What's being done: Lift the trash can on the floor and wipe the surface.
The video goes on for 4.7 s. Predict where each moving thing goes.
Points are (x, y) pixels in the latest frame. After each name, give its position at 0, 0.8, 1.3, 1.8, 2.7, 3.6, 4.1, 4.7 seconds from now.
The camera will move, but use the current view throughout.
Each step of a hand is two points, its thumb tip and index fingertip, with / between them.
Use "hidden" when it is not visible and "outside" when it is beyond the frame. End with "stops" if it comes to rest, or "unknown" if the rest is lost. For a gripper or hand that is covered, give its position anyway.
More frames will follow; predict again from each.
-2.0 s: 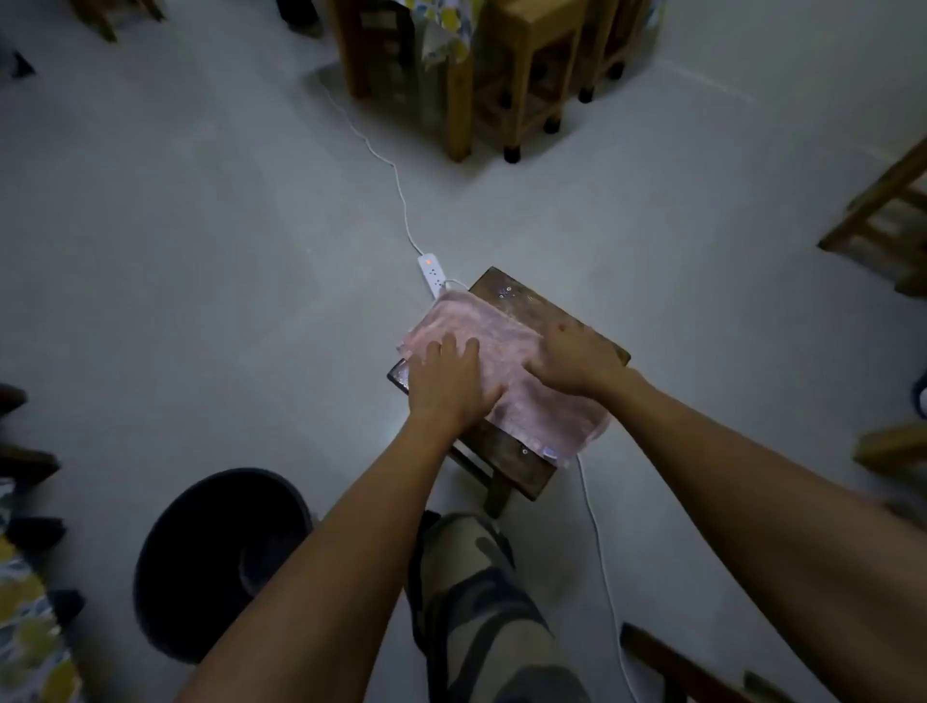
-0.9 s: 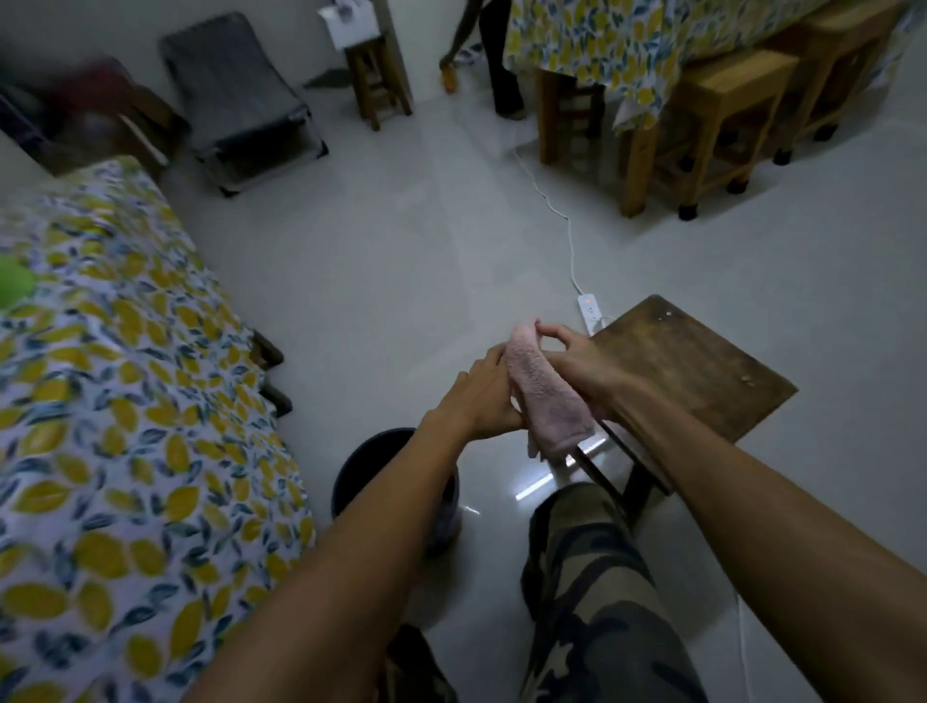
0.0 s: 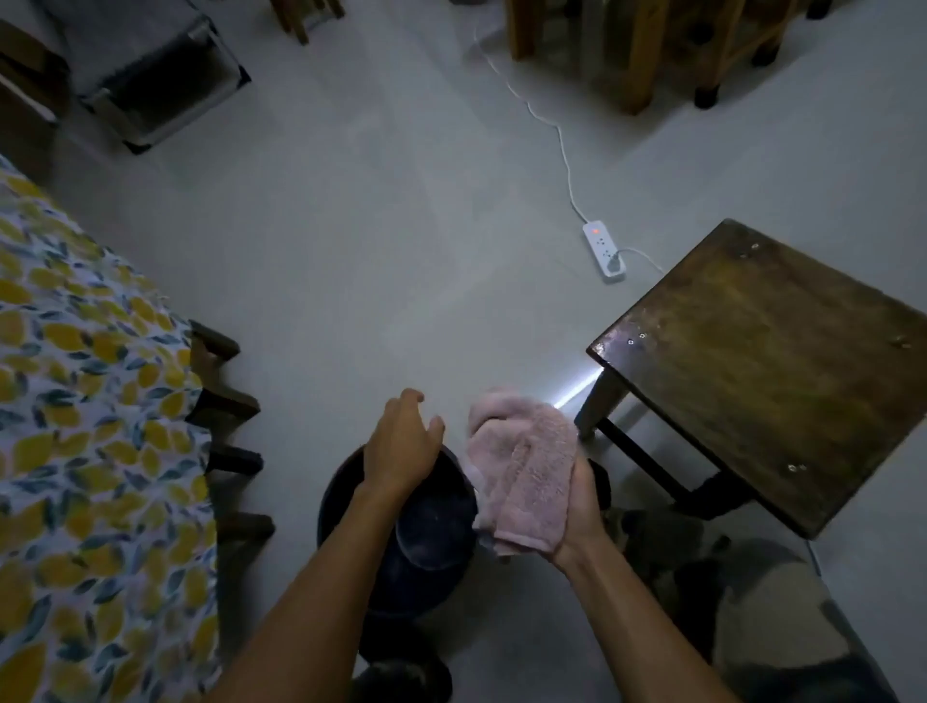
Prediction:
pink towel: (520, 470) hidden hidden (448, 496) (437, 479) (429, 478) (423, 489) (456, 478)
black plastic trash can: (406, 533) (395, 497) (415, 499) (405, 506) (395, 504) (404, 506) (404, 503) (401, 513)
left hand: (437, 416)/(421, 398) (385, 483)/(351, 444) (373, 506)/(356, 475) (408, 542)/(353, 466) (400, 531)/(352, 465) (405, 538)/(357, 476) (401, 527)/(357, 478) (412, 545)/(356, 481)

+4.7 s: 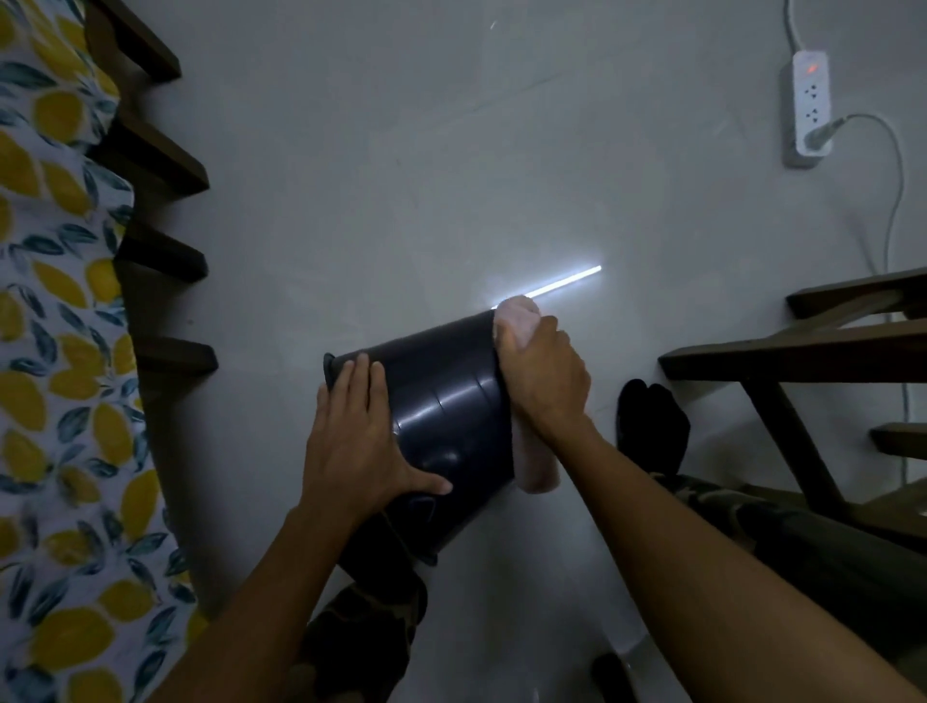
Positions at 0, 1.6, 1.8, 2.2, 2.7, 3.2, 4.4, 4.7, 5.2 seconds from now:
pink towel: (526, 394) (548, 364) (474, 406) (498, 421) (508, 418) (512, 420) (538, 464) (545, 481) (557, 493)
black plastic trash can: (439, 428) (456, 423) (469, 421) (451, 433) (462, 437) (471, 433) (473, 483) (478, 509) (474, 513)
left hand: (459, 490)/(377, 360) (489, 507)/(409, 418) (474, 462)/(375, 361) (480, 497)/(376, 375) (494, 523)/(390, 406) (514, 539)/(403, 428) (471, 415)/(378, 362) (486, 475)/(422, 448) (560, 595)/(458, 493)
right hand: (509, 323)/(541, 331) (560, 388)/(557, 372) (443, 441)/(451, 391) (452, 347)/(459, 326) (463, 354)/(469, 327) (476, 410)/(488, 354) (508, 474)/(525, 417) (520, 478)/(537, 428) (547, 428)/(549, 408)

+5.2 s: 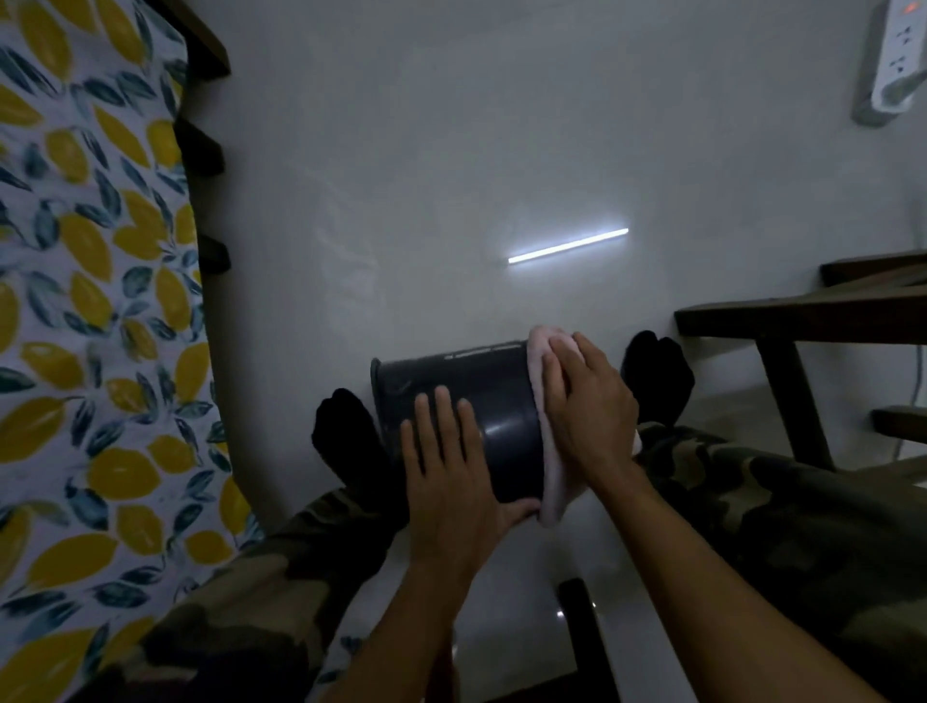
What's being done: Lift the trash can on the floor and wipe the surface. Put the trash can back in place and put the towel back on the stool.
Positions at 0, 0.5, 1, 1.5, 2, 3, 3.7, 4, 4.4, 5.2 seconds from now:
pink towel: (553, 420) (541, 321) (496, 323) (512, 334) (521, 327) (465, 351) (533, 351) (545, 361) (600, 345) (677, 406)
black plastic trash can: (471, 428) (446, 318) (449, 357) (450, 363) (444, 352) (462, 346) (453, 352) (433, 291) (410, 276) (435, 323)
left hand: (542, 511)/(457, 407) (493, 398)/(431, 305) (473, 408)/(384, 284) (479, 424)/(394, 301) (475, 392)/(382, 276) (428, 248)/(404, 230) (424, 259)/(333, 239) (451, 230)/(395, 195) (462, 403)/(487, 353) (523, 303)/(531, 187)
right hand: (553, 356)/(558, 339) (566, 281)/(571, 258) (449, 316)/(453, 263) (499, 317)/(504, 267) (516, 284)/(528, 234) (406, 370)/(407, 323) (522, 403)/(522, 355) (553, 357)/(558, 312) (664, 294)/(635, 296) (812, 257)/(743, 263)

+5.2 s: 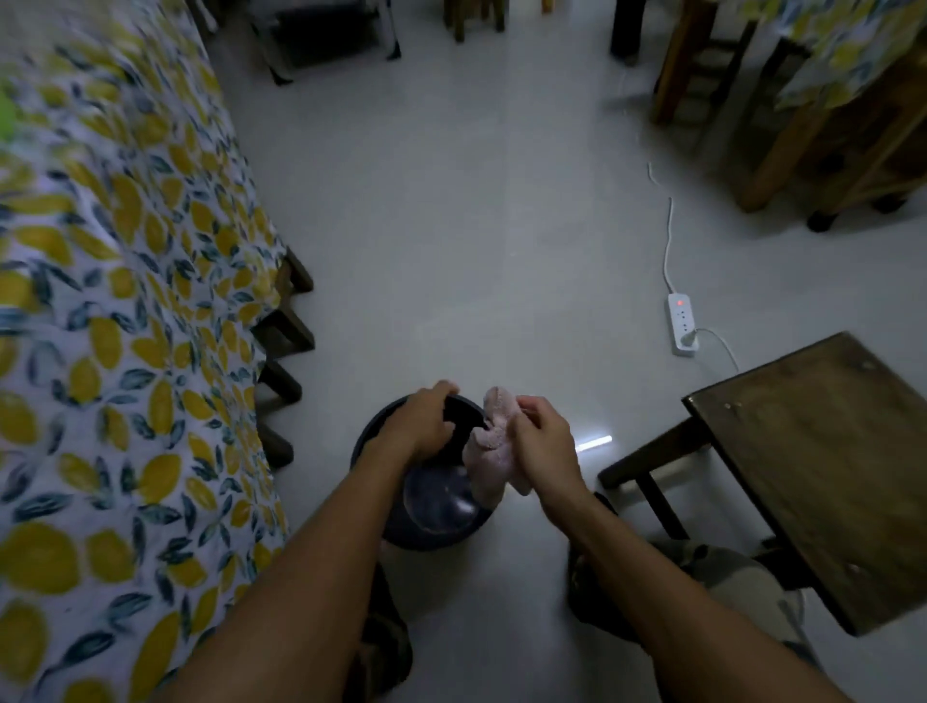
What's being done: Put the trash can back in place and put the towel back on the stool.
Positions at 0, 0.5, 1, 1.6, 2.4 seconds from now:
pink towel: (494, 448) (490, 455) (455, 373) (600, 361) (847, 485)
left hand: (456, 432)/(459, 394) (442, 363)/(479, 347) (433, 247)/(464, 265) (414, 268)/(454, 281) (827, 439)/(830, 385)
right hand: (512, 402)/(501, 405) (453, 403)/(467, 382) (490, 418)/(534, 366) (807, 314)/(803, 341) (896, 484)/(915, 467)

